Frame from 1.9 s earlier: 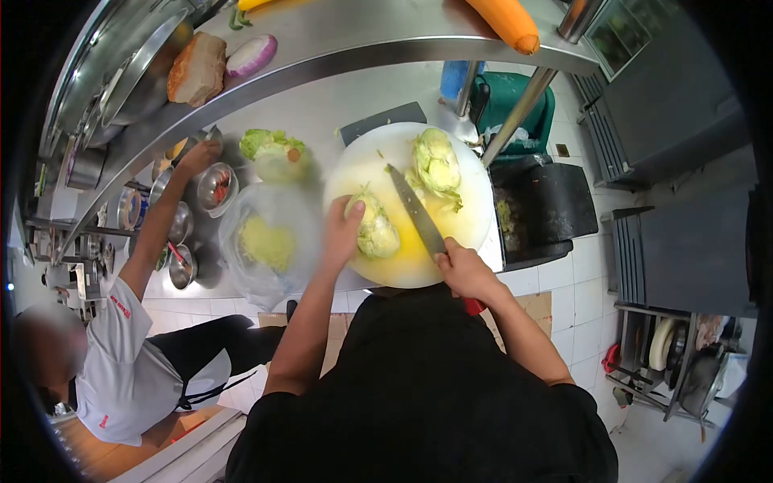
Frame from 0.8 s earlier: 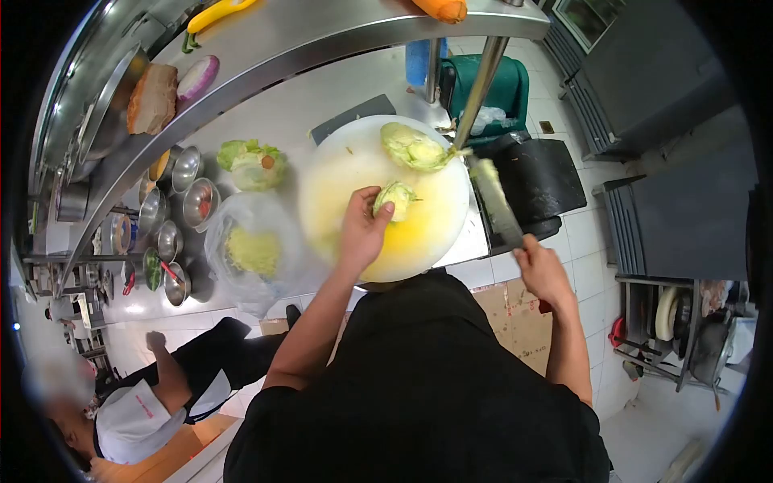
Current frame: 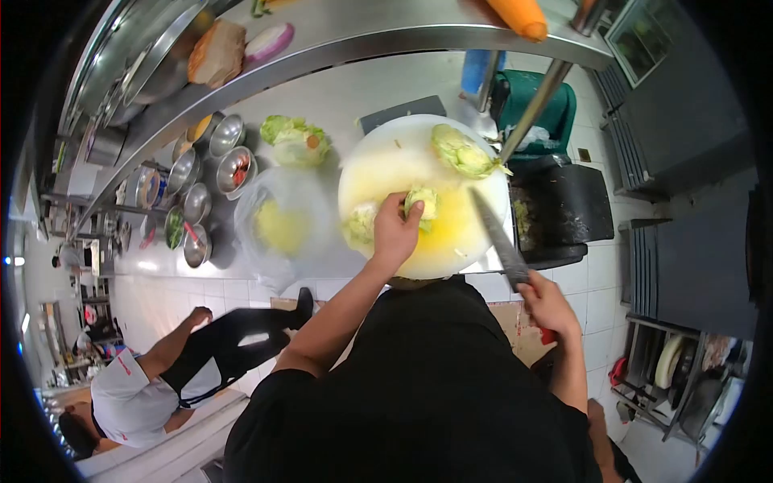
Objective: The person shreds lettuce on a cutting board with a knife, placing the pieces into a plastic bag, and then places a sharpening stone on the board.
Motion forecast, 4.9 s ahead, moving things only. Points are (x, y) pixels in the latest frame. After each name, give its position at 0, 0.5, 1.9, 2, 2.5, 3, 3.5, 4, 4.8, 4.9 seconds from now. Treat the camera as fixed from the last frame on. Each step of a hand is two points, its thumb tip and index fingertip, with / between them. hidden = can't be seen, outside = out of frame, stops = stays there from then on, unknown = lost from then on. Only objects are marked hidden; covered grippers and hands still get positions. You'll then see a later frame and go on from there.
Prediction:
chef's knife with red handle: (506, 251) (481, 243) (475, 243) (475, 243) (482, 250) (512, 246) (486, 245) (487, 241) (477, 240) (480, 241)
leafy lettuce piece: (420, 205) (441, 229) (440, 222) (441, 221) (446, 225) (450, 229) (451, 226) stops
left hand: (421, 206)/(411, 199) (438, 234)/(441, 218) (439, 241)/(443, 238) (437, 240)/(436, 237) (513, 188)/(506, 158) (452, 241)/(453, 217) (442, 230)/(442, 222) stops
right hand: (521, 286)/(523, 291) (503, 280)/(512, 279) (495, 279)/(504, 277) (495, 279)/(504, 277) (496, 279)/(505, 278) (527, 276)/(533, 279) (505, 284)/(512, 278) (517, 281)/(518, 274) (505, 278)/(509, 272) (506, 276)/(510, 269)

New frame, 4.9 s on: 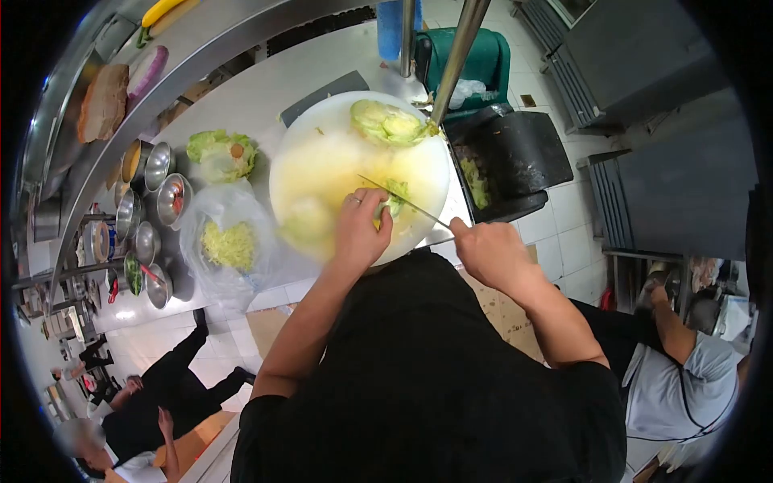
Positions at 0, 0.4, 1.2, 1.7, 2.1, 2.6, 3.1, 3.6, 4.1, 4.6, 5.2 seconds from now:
chef's knife with red handle: (425, 214) (423, 214) (415, 210) (416, 213) (412, 214) (409, 210) (406, 216) (407, 211) (405, 217) (406, 212) (411, 208)
leafy lettuce piece: (393, 199) (394, 198) (395, 196) (395, 197) (397, 196) (397, 195) (400, 195) (398, 195) (398, 194) (399, 190) (402, 186)
right hand: (461, 245)/(464, 237) (466, 248)/(468, 238) (450, 238)/(450, 228) (460, 244)/(462, 235) (459, 244)/(458, 236) (452, 236)/(453, 230) (456, 245)/(454, 238) (453, 237)/(452, 232) (456, 246)/(454, 237) (436, 232)/(441, 222) (450, 236)/(451, 225)

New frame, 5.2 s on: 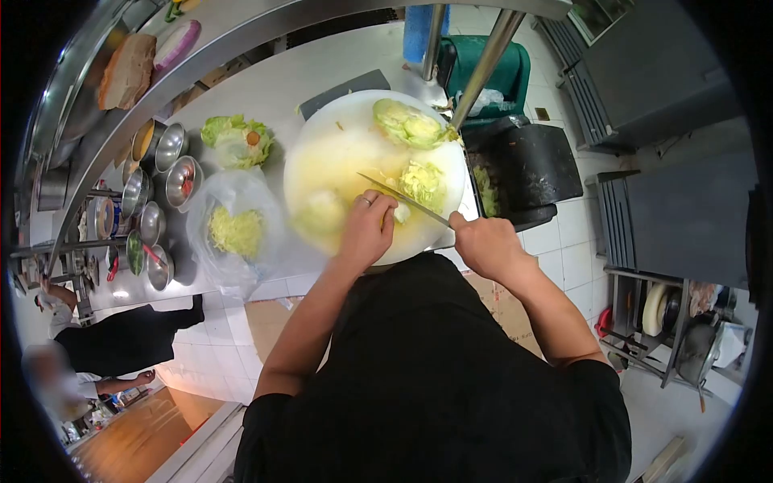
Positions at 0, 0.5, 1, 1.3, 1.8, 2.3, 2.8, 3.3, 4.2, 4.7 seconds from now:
chef's knife with red handle: (425, 210) (419, 216) (417, 218) (417, 220) (416, 223) (408, 222) (460, 226) (455, 215) (331, 230) (301, 228)
leafy lettuce piece: (418, 187) (420, 190) (419, 190) (418, 192) (419, 192) (419, 192) (421, 180) (414, 195) (300, 188) (244, 228)
left hand: (389, 211)/(392, 207) (388, 212)/(390, 209) (388, 214)/(390, 211) (387, 214)/(388, 212) (385, 216)/(387, 213) (384, 218)/(387, 215) (443, 255)/(444, 202) (425, 231)/(392, 159) (297, 194)/(288, 183) (226, 203)/(218, 205)
right hand: (462, 241)/(463, 230) (457, 244)/(457, 234) (456, 249)/(459, 240) (454, 251)/(459, 243) (450, 251)/(455, 245) (440, 250)/(446, 244) (483, 258)/(495, 235) (476, 269)/(479, 243) (347, 249)/(349, 242) (325, 247)/(323, 236)

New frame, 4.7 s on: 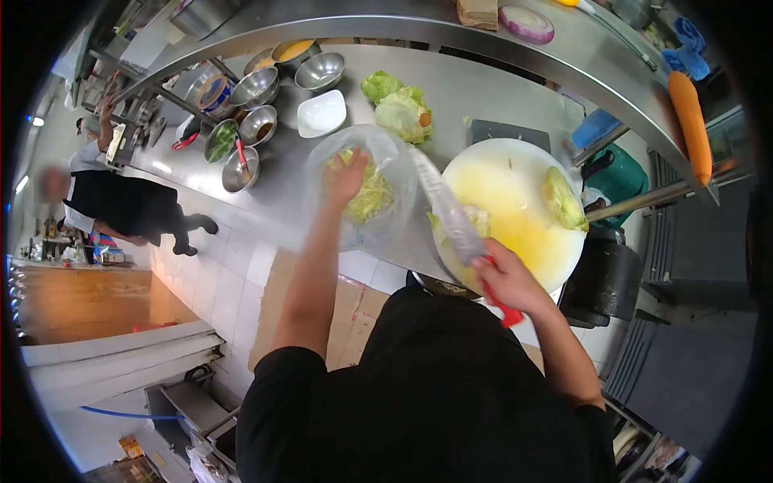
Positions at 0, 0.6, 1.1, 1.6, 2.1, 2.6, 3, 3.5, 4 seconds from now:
chef's knife with red handle: (460, 233) (527, 262) (537, 257) (549, 235) stops
lettuce chunk with white core: (471, 223) (483, 227) (494, 221) (510, 249) (518, 265) (518, 277) (519, 272) (507, 268) (498, 240)
left hand: (368, 159)/(350, 154) (486, 238)/(477, 197) (496, 241)/(481, 196) (499, 263)/(504, 226) (512, 286)/(518, 243) (509, 294)/(519, 266) (501, 286)/(519, 257) (486, 281)/(511, 253) (477, 253)/(491, 218)
right hand: (472, 262)/(467, 250) (535, 306)/(541, 292) (538, 301)/(547, 283) (515, 261)/(521, 232) (523, 285)/(525, 258) (529, 292)/(526, 265) (544, 279)/(533, 256) (570, 282)/(560, 261) (561, 288)/(573, 265)

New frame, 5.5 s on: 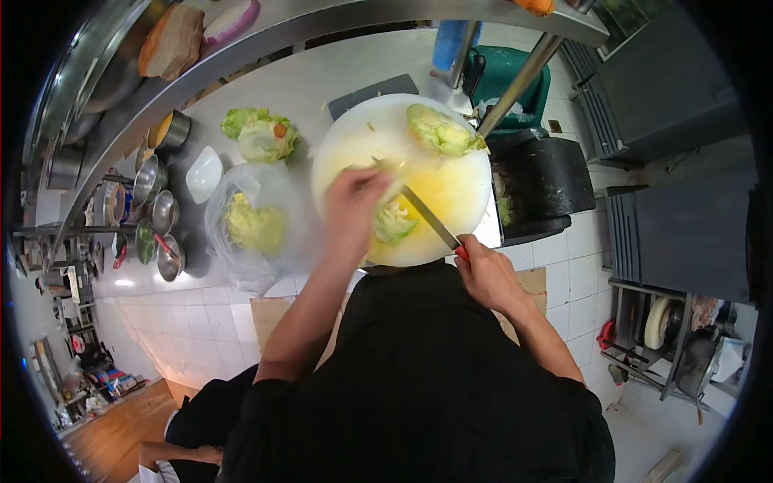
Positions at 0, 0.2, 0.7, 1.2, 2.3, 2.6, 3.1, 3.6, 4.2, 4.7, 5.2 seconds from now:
chef's knife with red handle: (435, 223) (447, 223) (446, 220) (449, 217) (425, 221) (422, 221) (418, 220) (417, 224) stops
left hand: (387, 177)/(383, 167) (458, 155)/(445, 132) (362, 241)/(356, 232) (405, 211)/(385, 172) (386, 217)/(384, 206) (384, 221)/(383, 211) (383, 221)/(382, 213) stops
right hand: (460, 259)/(464, 243) (468, 257)/(472, 240) (469, 253)/(471, 236) (470, 254)/(471, 233) (471, 255)/(463, 239) (473, 259)/(467, 245) (476, 260)/(468, 246) (474, 266)/(467, 251) (473, 257)/(469, 246) (474, 263)/(467, 251) (466, 256)/(460, 244)

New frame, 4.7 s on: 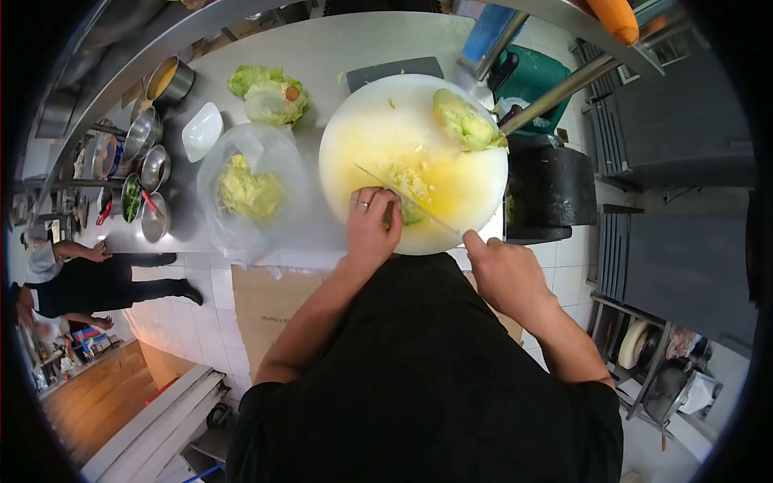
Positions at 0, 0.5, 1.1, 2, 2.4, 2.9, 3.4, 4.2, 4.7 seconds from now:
chef's knife with red handle: (435, 217) (427, 211) (431, 220) (422, 217) (420, 215) (427, 218) (430, 229) (427, 226) (417, 217)
right hand: (483, 262)/(479, 249) (473, 253)/(469, 241) (482, 261)/(477, 248) (470, 255)/(467, 244) (468, 252)/(464, 242) (470, 255)/(465, 243) (475, 264)/(473, 254) (481, 267)/(477, 258) (467, 253)/(462, 241)

